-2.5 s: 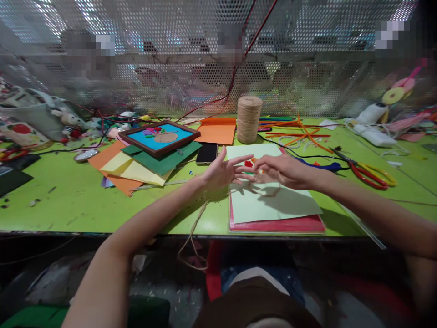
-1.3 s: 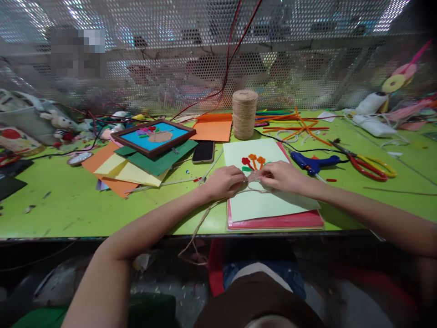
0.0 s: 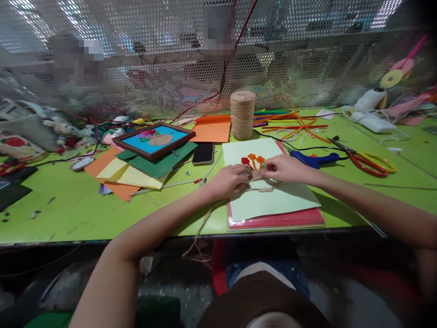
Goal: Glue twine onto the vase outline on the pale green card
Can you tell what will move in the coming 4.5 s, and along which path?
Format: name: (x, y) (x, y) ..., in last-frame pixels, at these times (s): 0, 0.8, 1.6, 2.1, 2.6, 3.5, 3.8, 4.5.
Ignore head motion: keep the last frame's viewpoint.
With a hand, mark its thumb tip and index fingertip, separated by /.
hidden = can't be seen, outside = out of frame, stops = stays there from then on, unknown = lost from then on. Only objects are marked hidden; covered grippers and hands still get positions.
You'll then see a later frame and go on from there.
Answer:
long jute twine strand: (207, 217) (210, 216) (215, 215) (220, 213) stops
scissors with red and yellow handles: (358, 159) (358, 159) (358, 159) (358, 158) (358, 157) (390, 169) (370, 179) (324, 183)
left hand: (243, 182)/(249, 187) (251, 186)/(258, 181) (260, 185)/(269, 180) (263, 183)/(274, 178) (267, 186)/(272, 181) (266, 176)/(264, 177) (264, 174)/(264, 175) (261, 176)/(267, 179)
right hand: (261, 173)/(267, 176) (265, 176)/(270, 180) (272, 176)/(277, 177) (319, 153)/(325, 157) (363, 161)/(371, 158) (385, 171)/(397, 175) (365, 186)/(375, 178) (329, 188)/(328, 179)

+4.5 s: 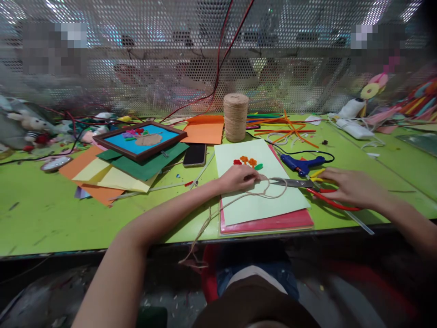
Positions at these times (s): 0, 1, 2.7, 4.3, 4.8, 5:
long jute twine strand: (211, 217) (211, 217) (210, 218) (206, 223) stops
scissors with red and yellow handles: (313, 186) (309, 186) (376, 188) stops
blue hot glue gun: (299, 165) (299, 165) (299, 165) (264, 166) stops
left hand: (254, 178)/(259, 182) (255, 178)/(254, 181) (256, 178)/(260, 184) (234, 186)/(231, 178) stops
right hand: (318, 190)/(316, 182) (310, 190)/(309, 183) (361, 169)/(356, 166) (261, 173)/(261, 173) (262, 176)/(267, 176) (263, 176)/(268, 176)

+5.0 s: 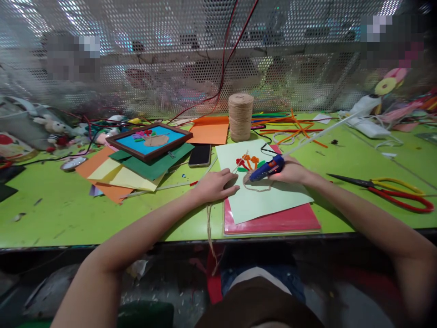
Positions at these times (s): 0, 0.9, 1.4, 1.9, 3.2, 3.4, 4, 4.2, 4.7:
blue hot glue gun: (268, 169) (273, 166) (276, 165) (279, 164) (304, 154) (302, 163) stops
left hand: (237, 187)/(236, 178) (237, 187)/(236, 178) (237, 187)/(236, 178) (237, 187)/(236, 178) (238, 187)/(236, 179) (236, 184)/(231, 184) (237, 183)/(227, 187) (237, 185)/(227, 188) (235, 187)/(244, 177)
right hand: (268, 176)/(273, 177) (270, 175)/(274, 173) (277, 172)/(281, 173) (280, 172)/(284, 172) (306, 157)/(308, 157) (316, 168)/(300, 158) (263, 155)/(266, 157) (240, 159)/(251, 163) (248, 141)/(248, 142)

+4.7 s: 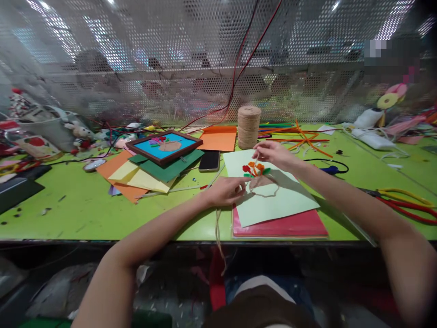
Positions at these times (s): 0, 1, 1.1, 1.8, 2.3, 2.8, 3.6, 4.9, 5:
long jute twine strand: (218, 224) (230, 223) (230, 222) (230, 221) (230, 223) stops
left hand: (242, 192)/(251, 182) (246, 193)/(247, 190) (246, 193)/(248, 190) (247, 194)/(250, 190) (248, 195)/(250, 191) (249, 196)/(249, 192) (250, 197)/(253, 188) (257, 194)/(258, 186) (257, 194)/(258, 187)
right hand: (255, 149)/(255, 150) (257, 183)/(254, 184) (257, 184)/(254, 185) (255, 185)/(252, 187) (257, 183)/(255, 185) (257, 183)/(254, 185) (258, 181)/(260, 183) (268, 180)/(267, 181) (270, 179)/(269, 180)

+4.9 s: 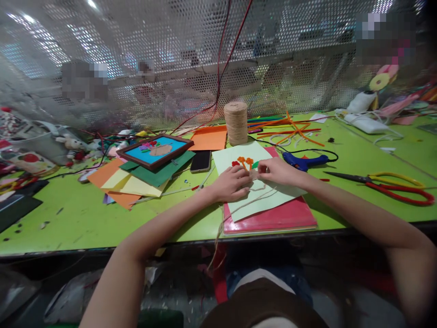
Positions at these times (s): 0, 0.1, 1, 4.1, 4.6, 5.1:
long jute twine strand: (223, 221) (222, 221) (223, 222) (220, 233) (221, 233) (226, 218)
scissors with red and yellow handles: (374, 182) (374, 182) (374, 182) hidden hidden (342, 181)
left hand: (249, 190)/(251, 182) (249, 190)/(251, 183) (256, 188)/(261, 178) (277, 208)/(264, 198) (270, 202)/(263, 197) (251, 162)/(247, 169)

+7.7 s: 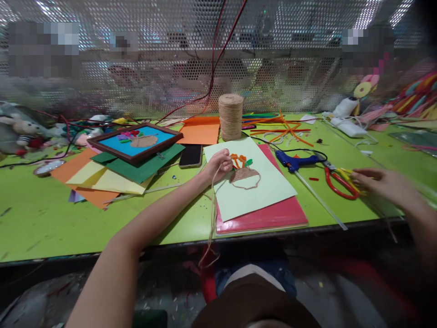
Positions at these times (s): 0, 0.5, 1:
left hand: (234, 159)/(222, 158) (229, 161)/(227, 157) (229, 148)/(226, 144)
right hand: (352, 175)/(354, 177) (372, 202)/(372, 197) (312, 147)/(310, 140)

